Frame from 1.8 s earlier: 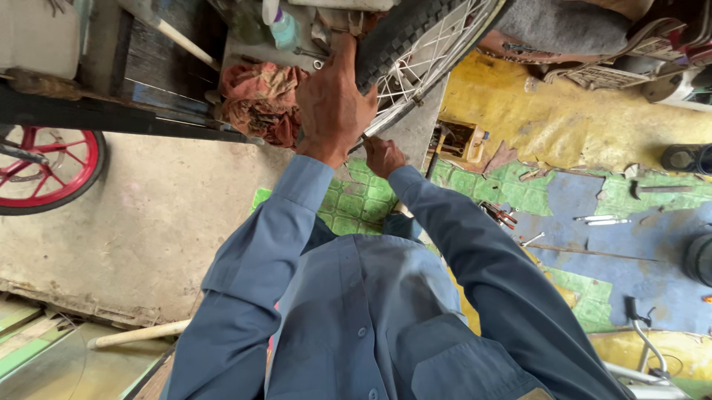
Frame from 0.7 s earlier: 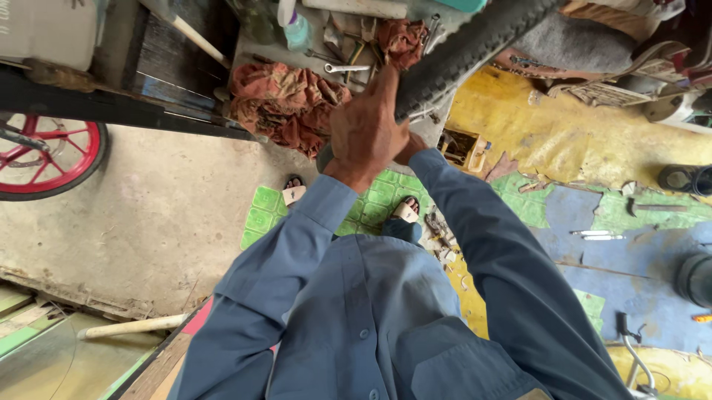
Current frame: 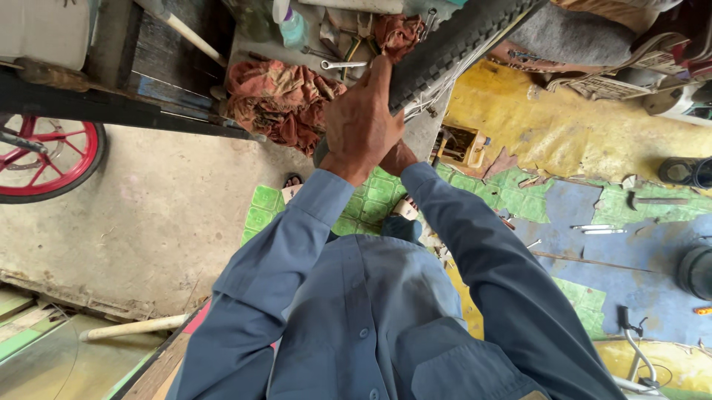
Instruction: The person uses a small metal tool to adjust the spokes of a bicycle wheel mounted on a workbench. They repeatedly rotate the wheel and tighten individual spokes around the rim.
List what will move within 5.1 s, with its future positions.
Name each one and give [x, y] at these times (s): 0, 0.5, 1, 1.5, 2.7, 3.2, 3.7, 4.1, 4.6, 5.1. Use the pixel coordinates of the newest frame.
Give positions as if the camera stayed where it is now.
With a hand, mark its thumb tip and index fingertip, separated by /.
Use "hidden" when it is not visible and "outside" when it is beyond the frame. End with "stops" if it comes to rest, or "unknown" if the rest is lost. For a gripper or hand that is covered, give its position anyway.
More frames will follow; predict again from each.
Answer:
spoked bicycle wheel with black knobby tire: [436, 64] [436, 60] [437, 61] [436, 62] [447, 54] [431, 52] [408, 50] [405, 50] [407, 47] [434, 42]
small metal hand tool: hidden hidden hidden [377, 157] hidden [378, 143] [379, 141] [369, 147] [380, 144] [384, 143]
left hand: [404, 110]/[384, 58] [402, 105]/[382, 55] [403, 108]/[384, 53] [403, 104]/[382, 50] [413, 105]/[399, 44] [387, 97]/[366, 50] [370, 67]/[350, 24] [369, 58]/[347, 17] [370, 62]/[348, 20] [400, 78]/[382, 31]
right hand: [359, 141]/[361, 113] [371, 140]/[365, 134] [370, 138]/[360, 126] [372, 154]/[372, 153] [377, 151]/[380, 155] [373, 143]/[369, 139] [373, 139]/[373, 142] [371, 141]/[371, 144] [373, 139]/[373, 141] [379, 142]/[381, 145]

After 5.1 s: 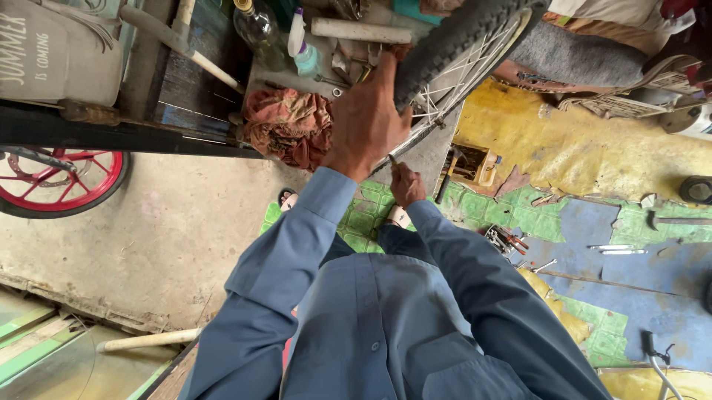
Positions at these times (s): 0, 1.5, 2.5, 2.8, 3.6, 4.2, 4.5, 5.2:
left hand: [409, 105]/[391, 62] [420, 90]/[393, 66] stops

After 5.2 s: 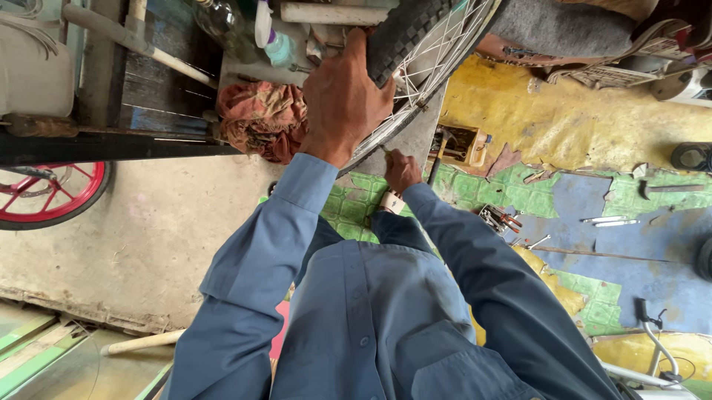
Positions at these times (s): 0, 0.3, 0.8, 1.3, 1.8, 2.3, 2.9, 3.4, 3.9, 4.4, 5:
small metal hand tool: [387, 152] [382, 151] [384, 147] [381, 154] [387, 149] [374, 157] [377, 156] [370, 159] [370, 159] [374, 158] [383, 152]

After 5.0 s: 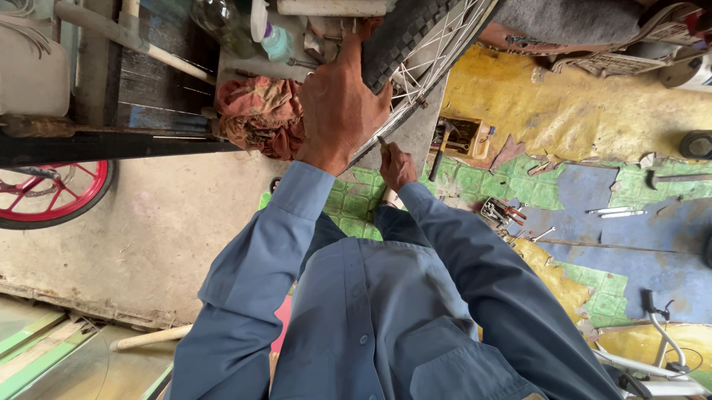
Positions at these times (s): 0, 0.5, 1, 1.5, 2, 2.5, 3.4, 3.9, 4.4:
spoked bicycle wheel with black knobby tire: [414, 56] [412, 56] [410, 55] [413, 56] [412, 56] [410, 57] [385, 55] [385, 55] [400, 55]
small metal hand tool: [384, 146] [372, 153] [371, 153] [382, 150] [386, 146] [386, 139] stops
left hand: [387, 79]/[361, 52] [387, 78]/[356, 45] [387, 78]/[355, 41] [388, 78]/[358, 44] [387, 82]/[360, 54] [384, 82]/[355, 55] [343, 37]/[319, 9] [342, 34]/[319, 4] [372, 68]/[343, 31]
right hand: [380, 143]/[384, 148] [373, 150]/[375, 152] [371, 152]/[373, 154] [380, 149]/[384, 151] [384, 143]/[386, 145] [383, 133]/[384, 132] [381, 133]/[384, 137] [377, 134]/[379, 134] [374, 135]/[374, 132]

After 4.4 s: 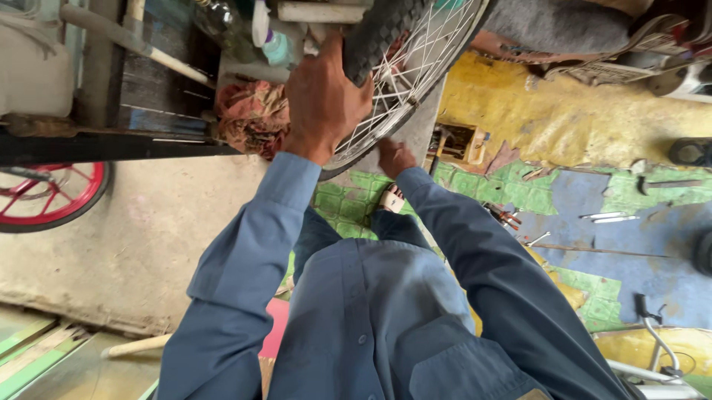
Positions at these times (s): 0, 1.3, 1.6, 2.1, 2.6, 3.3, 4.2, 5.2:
spoked bicycle wheel with black knobby tire: [398, 61] [423, 57] [419, 59] [417, 61] [414, 57] [412, 55] [415, 60] [417, 59]
left hand: [371, 73]/[343, 37] [404, 110]/[376, 68] [397, 93]/[368, 63] [391, 92]/[363, 53] [387, 82]/[359, 52] [385, 73]/[358, 43] [391, 84]/[362, 54] [393, 84]/[363, 55]

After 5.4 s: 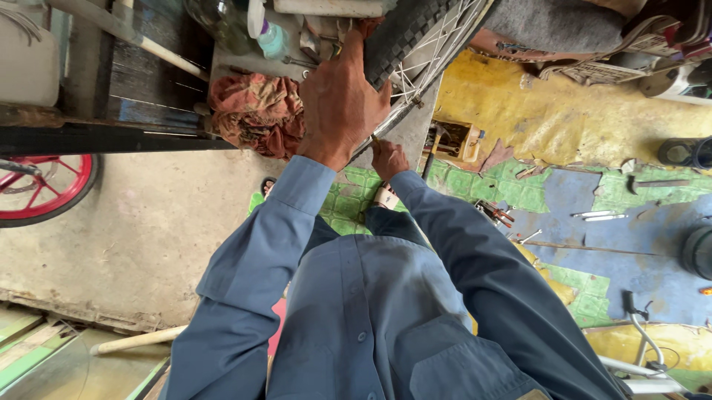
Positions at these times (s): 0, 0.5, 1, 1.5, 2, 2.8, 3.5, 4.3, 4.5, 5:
spoked bicycle wheel with black knobby tire: [414, 53] [414, 53] [411, 53] [412, 52] [414, 56] [416, 59] [417, 57] [424, 67] [432, 63] [432, 63]
left hand: [389, 77]/[359, 48] [389, 81]/[360, 52] [386, 75]/[357, 41] [386, 74]/[357, 40] [392, 84]/[364, 35] [395, 90]/[365, 49] [394, 86]/[364, 48] [408, 106]/[382, 64] [412, 109]/[390, 61] [413, 107]/[386, 65]
right hand: [368, 139]/[371, 142] [368, 137]/[367, 139] [372, 146]/[379, 144] [368, 146]/[376, 137] [377, 149]/[368, 137] [363, 144]/[361, 146] [369, 152]/[371, 151] [347, 157]/[347, 143] [342, 156]/[341, 137] [343, 166]/[344, 139]

